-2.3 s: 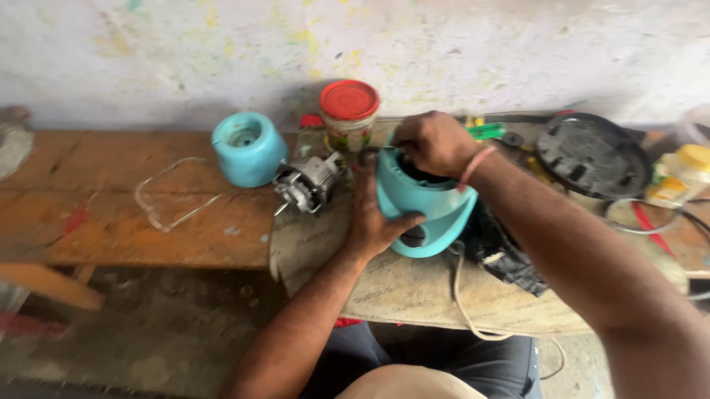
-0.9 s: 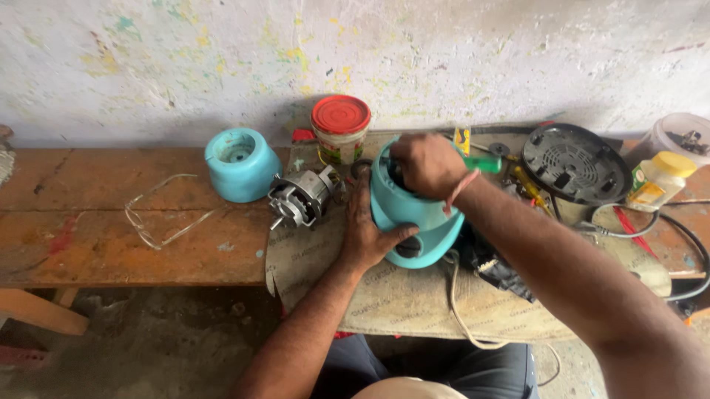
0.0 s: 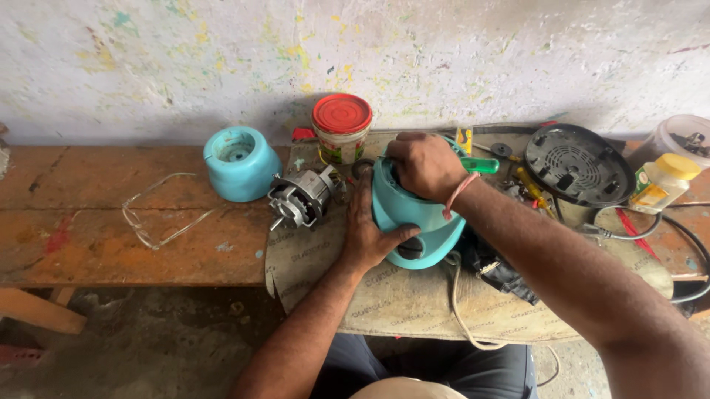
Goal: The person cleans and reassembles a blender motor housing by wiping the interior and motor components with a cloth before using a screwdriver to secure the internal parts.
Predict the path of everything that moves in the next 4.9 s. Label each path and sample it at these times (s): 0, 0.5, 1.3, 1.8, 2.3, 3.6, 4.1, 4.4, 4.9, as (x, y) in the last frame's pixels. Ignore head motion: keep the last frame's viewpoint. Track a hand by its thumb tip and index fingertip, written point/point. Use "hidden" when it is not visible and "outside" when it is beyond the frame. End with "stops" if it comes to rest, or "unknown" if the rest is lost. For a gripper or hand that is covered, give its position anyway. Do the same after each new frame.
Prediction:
green-handled screwdriver: (444, 163) (447, 164) (441, 162) (435, 153) (441, 153) (383, 143) (393, 145) (381, 146) (360, 132)
left hand: (418, 232)/(368, 170) (417, 233)/(367, 173) (417, 235)/(368, 173) (416, 232)/(367, 171) (417, 232)/(370, 173) (401, 149)/(396, 140) (415, 149)/(412, 148) (398, 149)/(398, 145) (386, 135)/(379, 139)
right hand: (400, 156)/(397, 154) (400, 156)/(398, 151) (399, 173)/(391, 168) (400, 168)/(393, 163) (398, 164)/(392, 161) (459, 151)/(455, 135) stops

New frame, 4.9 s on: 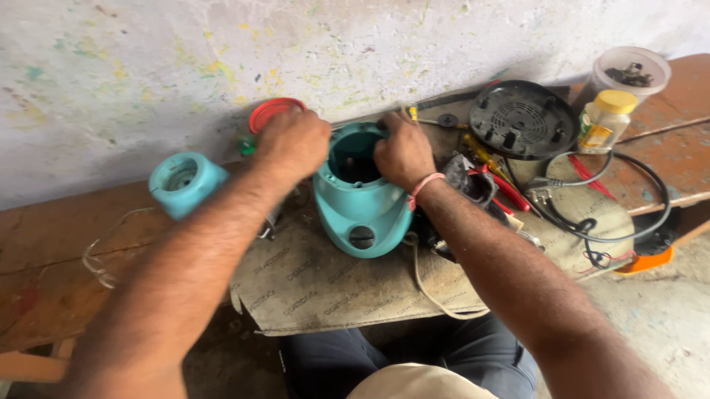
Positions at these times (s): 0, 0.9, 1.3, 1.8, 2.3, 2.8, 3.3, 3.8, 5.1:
green-handled screwdriver: (293, 139) (309, 119) (305, 112) (403, 115) (418, 142) (413, 129) (434, 132) (407, 99) (401, 127)
left hand: (319, 137)/(315, 141) (337, 133)/(331, 135) (313, 117)/(323, 94) (387, 107)/(375, 98) (341, 147)/(353, 124) (348, 147)/(359, 124) (341, 142)/(350, 120) (383, 130)/(385, 121) (351, 155)/(348, 119)
right hand: (391, 142)/(386, 127) (391, 141)/(387, 127) (392, 136)/(390, 118) (410, 153)/(409, 121) (411, 152)/(401, 142) (416, 129)/(405, 138) (441, 141)/(421, 132) (411, 70)/(427, 40) (390, 149)/(402, 147)

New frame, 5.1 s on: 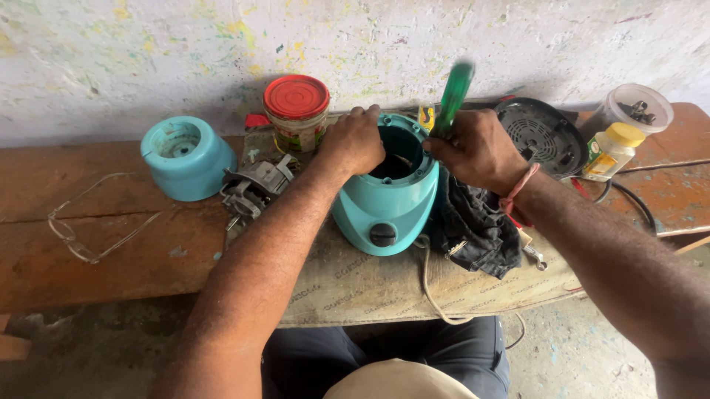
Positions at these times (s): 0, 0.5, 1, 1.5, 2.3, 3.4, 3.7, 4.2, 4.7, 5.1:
green-handled screwdriver: (443, 124) (449, 114) (450, 112) (474, 96) (453, 121) (428, 142) (429, 127) (422, 124) (420, 117) (441, 96)
right hand: (428, 145)/(438, 144) (432, 133)/(434, 139) (428, 143)/(433, 143) (445, 122)/(444, 130) (432, 138)/(429, 132) (420, 136)/(419, 131) (428, 135)/(431, 139) (423, 130)/(431, 128) (424, 129)/(429, 126) (422, 130)/(424, 124)

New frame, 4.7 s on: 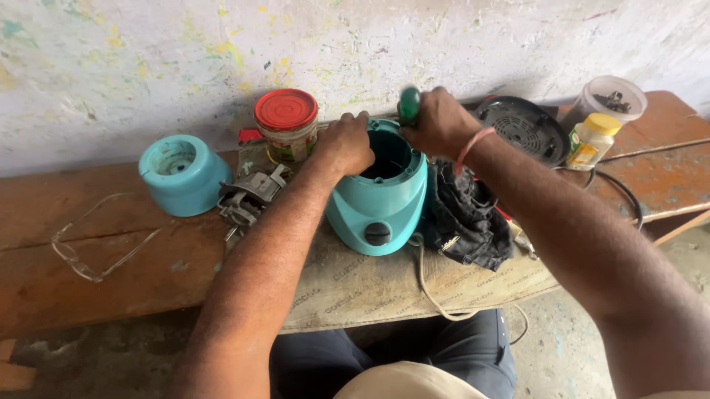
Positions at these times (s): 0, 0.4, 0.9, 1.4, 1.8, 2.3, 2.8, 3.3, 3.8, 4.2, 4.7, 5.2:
green-handled screwdriver: (407, 119) (424, 97) (521, 196) (514, 176) (492, 153) (493, 153) (479, 152) (478, 141) (474, 149) (481, 146) (487, 156) (484, 157)
left hand: (365, 151)/(364, 115) (363, 153)/(362, 115) (452, 202)/(447, 194) (434, 153)/(435, 158) (383, 133)/(364, 100) (374, 144)/(365, 109) (370, 147)/(363, 109) stops
right hand: (411, 129)/(415, 126) (409, 130)/(410, 125) (467, 197)/(464, 190) (465, 183)/(470, 152) (446, 142)/(437, 141) (450, 149)/(435, 144) (435, 154)/(419, 148) (433, 147)/(419, 143) (434, 154)/(417, 149) (438, 147)/(420, 145) (438, 156)/(417, 152) (435, 161)/(417, 153)

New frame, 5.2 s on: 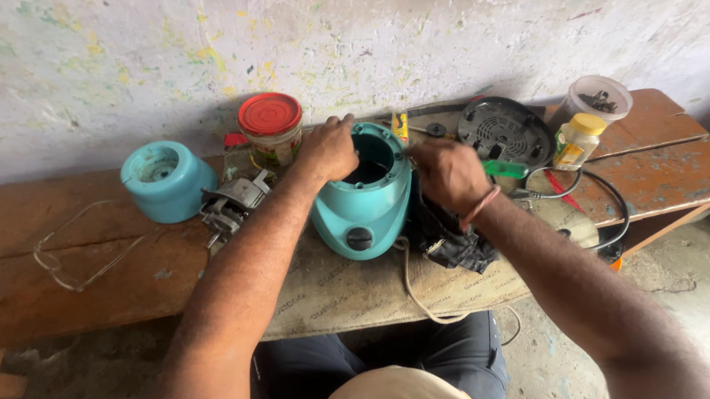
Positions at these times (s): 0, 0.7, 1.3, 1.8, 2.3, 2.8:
green-handled screwdriver: (466, 162) (518, 122) (481, 125) (494, 135) stops
black cloth rag: (450, 227) (450, 227) (450, 227) (456, 219) (450, 195) (433, 187)
right hand: (420, 164)/(402, 156) (500, 116)/(484, 111) (469, 115)/(448, 110) (432, 204)/(439, 179) (437, 139)/(447, 128) (382, 126)/(388, 120)

